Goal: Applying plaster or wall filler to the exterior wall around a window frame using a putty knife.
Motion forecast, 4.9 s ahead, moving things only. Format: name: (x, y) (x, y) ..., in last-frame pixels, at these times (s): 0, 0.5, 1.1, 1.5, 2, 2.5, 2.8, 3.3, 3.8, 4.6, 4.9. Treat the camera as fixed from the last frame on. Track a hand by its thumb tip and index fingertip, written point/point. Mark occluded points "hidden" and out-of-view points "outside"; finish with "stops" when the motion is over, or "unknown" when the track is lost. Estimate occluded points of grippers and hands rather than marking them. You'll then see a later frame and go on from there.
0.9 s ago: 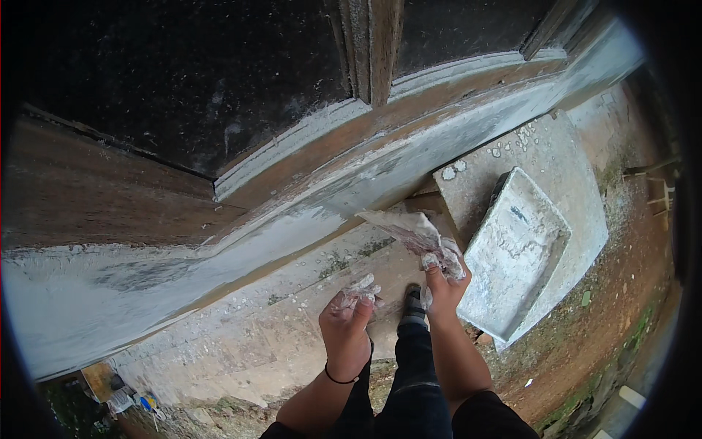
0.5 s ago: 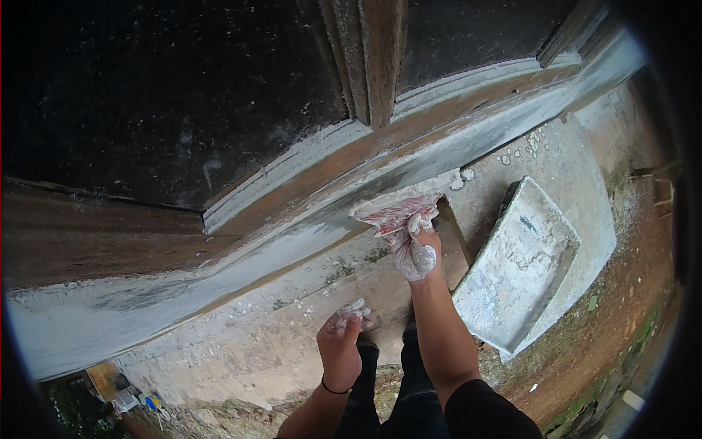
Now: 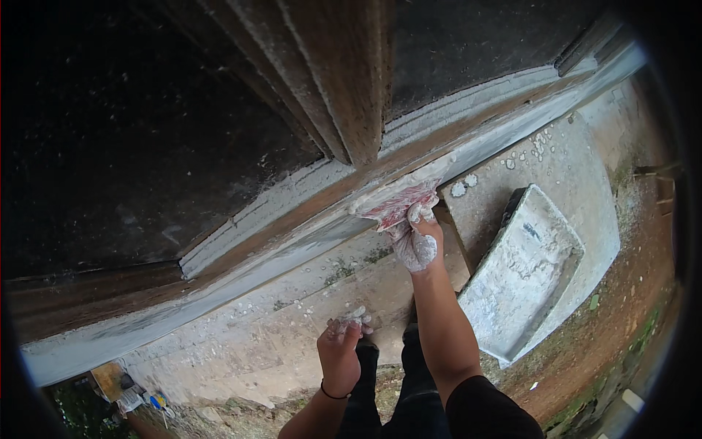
red plaster-coated putty knife: (403, 202) (406, 205) (406, 207) (409, 204) (398, 232) (379, 232) (376, 228) (378, 228) (398, 244) (388, 232) (415, 220)
left hand: (353, 321)/(360, 321) (358, 319)/(364, 317) (352, 311)/(356, 297) (348, 291)/(347, 275) (320, 307)/(322, 287) (296, 327)/(302, 303) (297, 327)/(304, 306) (301, 330)/(311, 312) (305, 333)/(315, 314) (316, 338)/(334, 328) (335, 335)/(339, 317)
right hand: (413, 209)/(409, 198) (420, 217)/(416, 202) (420, 219)/(418, 207) (425, 221)/(422, 207) (422, 259)/(425, 240) (406, 263)/(409, 245) (406, 258)/(409, 240) (409, 258)/(411, 241) (426, 274)/(438, 255) (410, 249)/(410, 229) (443, 235)/(440, 220)

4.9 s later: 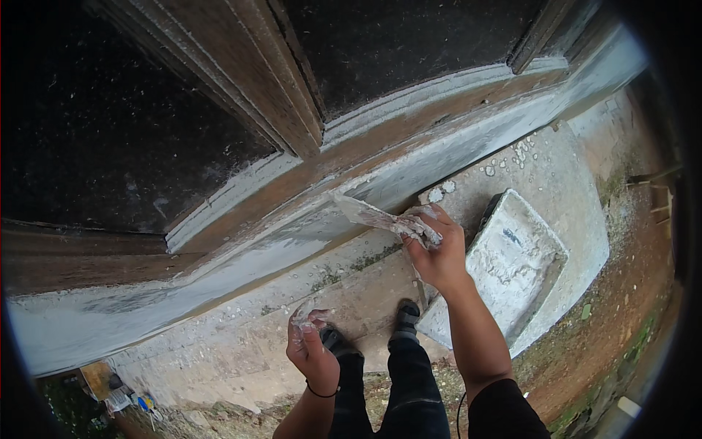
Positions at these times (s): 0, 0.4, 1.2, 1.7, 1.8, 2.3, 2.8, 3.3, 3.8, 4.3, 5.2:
red plaster-coated putty knife: (384, 219) (397, 220) (318, 251) (318, 266) (326, 261) (387, 208) (425, 196) (417, 203) (370, 213) (349, 229) (380, 218)
left hand: (307, 326)/(313, 311) (295, 333)/(303, 317) (240, 362)/(251, 346) (254, 360)/(267, 348) (264, 360)/(277, 348) (311, 349)/(322, 334) (344, 334)/(351, 318) (316, 337)/(329, 320) (266, 351)/(283, 338) (274, 345)/(287, 331) (333, 315)/(348, 301)
right hand: (411, 234)/(408, 220) (413, 253)/(417, 242) (310, 280)/(315, 266) (335, 299)/(335, 287) (346, 289)/(346, 278) (415, 221)/(412, 211) (453, 213)/(452, 202) (420, 234)/(428, 227) (355, 238)/(369, 224) (337, 259)/(352, 241) (400, 241)/(405, 226)

